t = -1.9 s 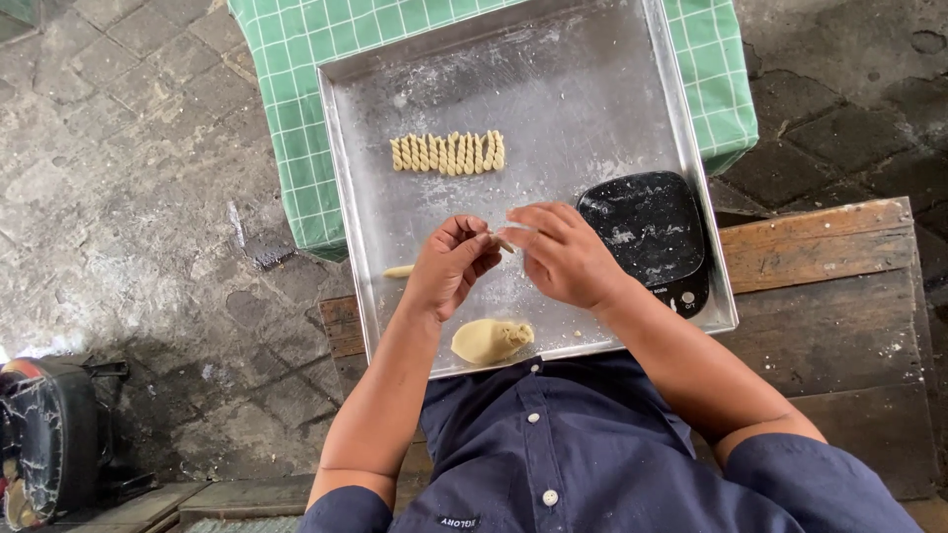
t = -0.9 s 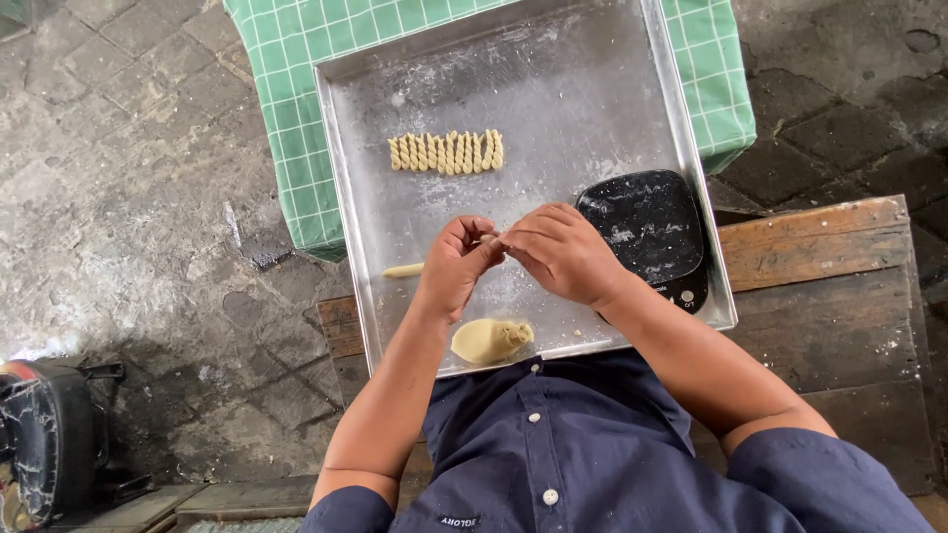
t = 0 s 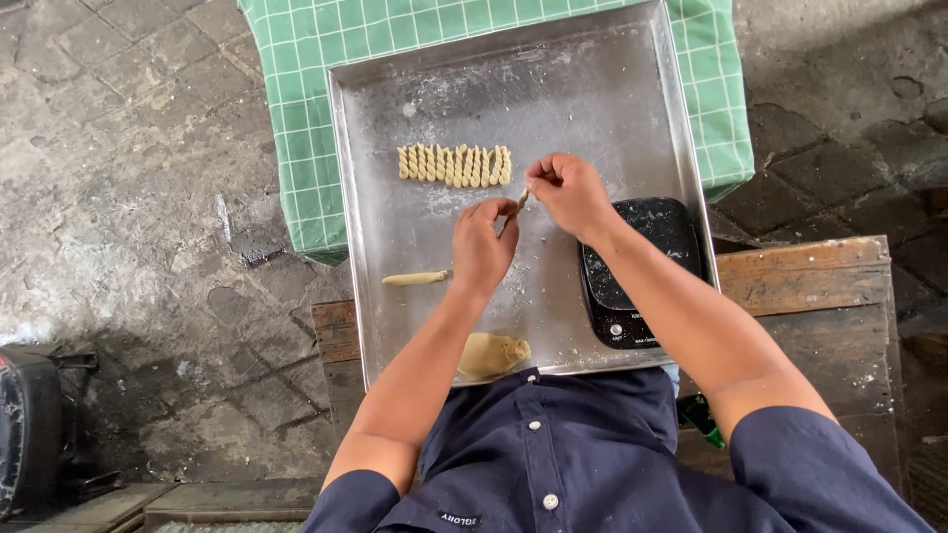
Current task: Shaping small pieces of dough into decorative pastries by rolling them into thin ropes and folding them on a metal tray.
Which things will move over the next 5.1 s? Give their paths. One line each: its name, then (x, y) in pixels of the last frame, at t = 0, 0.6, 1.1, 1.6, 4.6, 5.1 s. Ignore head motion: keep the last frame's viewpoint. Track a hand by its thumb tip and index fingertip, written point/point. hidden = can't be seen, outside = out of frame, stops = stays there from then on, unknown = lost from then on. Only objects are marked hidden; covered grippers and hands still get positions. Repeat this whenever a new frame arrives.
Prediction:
twisted dough piece: (518, 204) (518, 173) (527, 181) (517, 170) stops
left hand: (514, 218)/(514, 209) (523, 190)/(510, 168) (531, 204)/(527, 198) (524, 195)/(506, 174) unknown
right hand: (532, 182)/(531, 181) (527, 164)/(523, 157) (531, 164)/(529, 160) (524, 151)/(521, 146) (409, 354)/(360, 404) (404, 355)/(347, 405)

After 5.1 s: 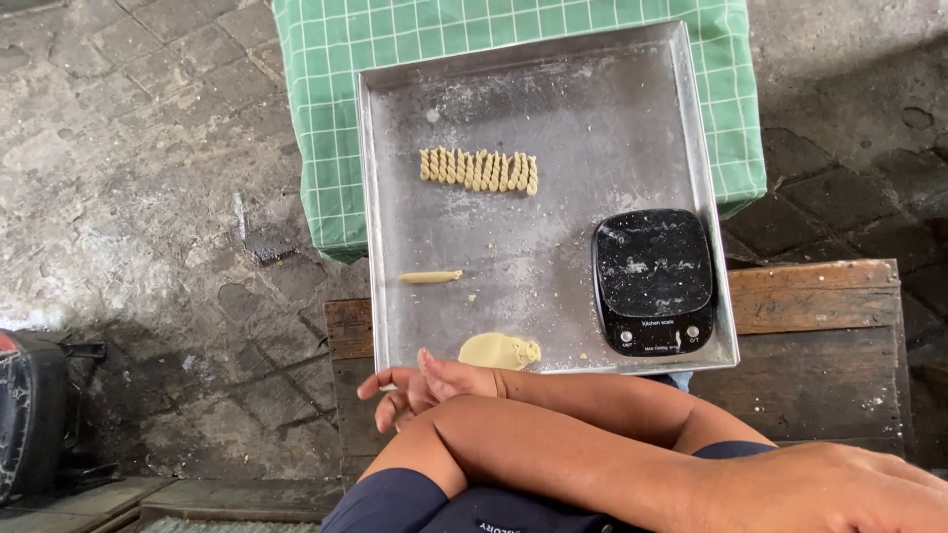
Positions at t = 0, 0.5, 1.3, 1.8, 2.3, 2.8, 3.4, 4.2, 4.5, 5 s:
small dough lump: hidden hidden hidden (530, 251) (626, 263) (515, 276) hidden hidden hidden (519, 263)
right hand: (422, 346)/(363, 394) (419, 378)/(406, 375) (448, 278)/(461, 278) (533, 260)/(537, 261) (626, 270)/(636, 255) (516, 276)/(523, 276) (530, 268)/(529, 271) (534, 271)/(526, 264) (535, 265)/(532, 271) (526, 268)/(532, 274)

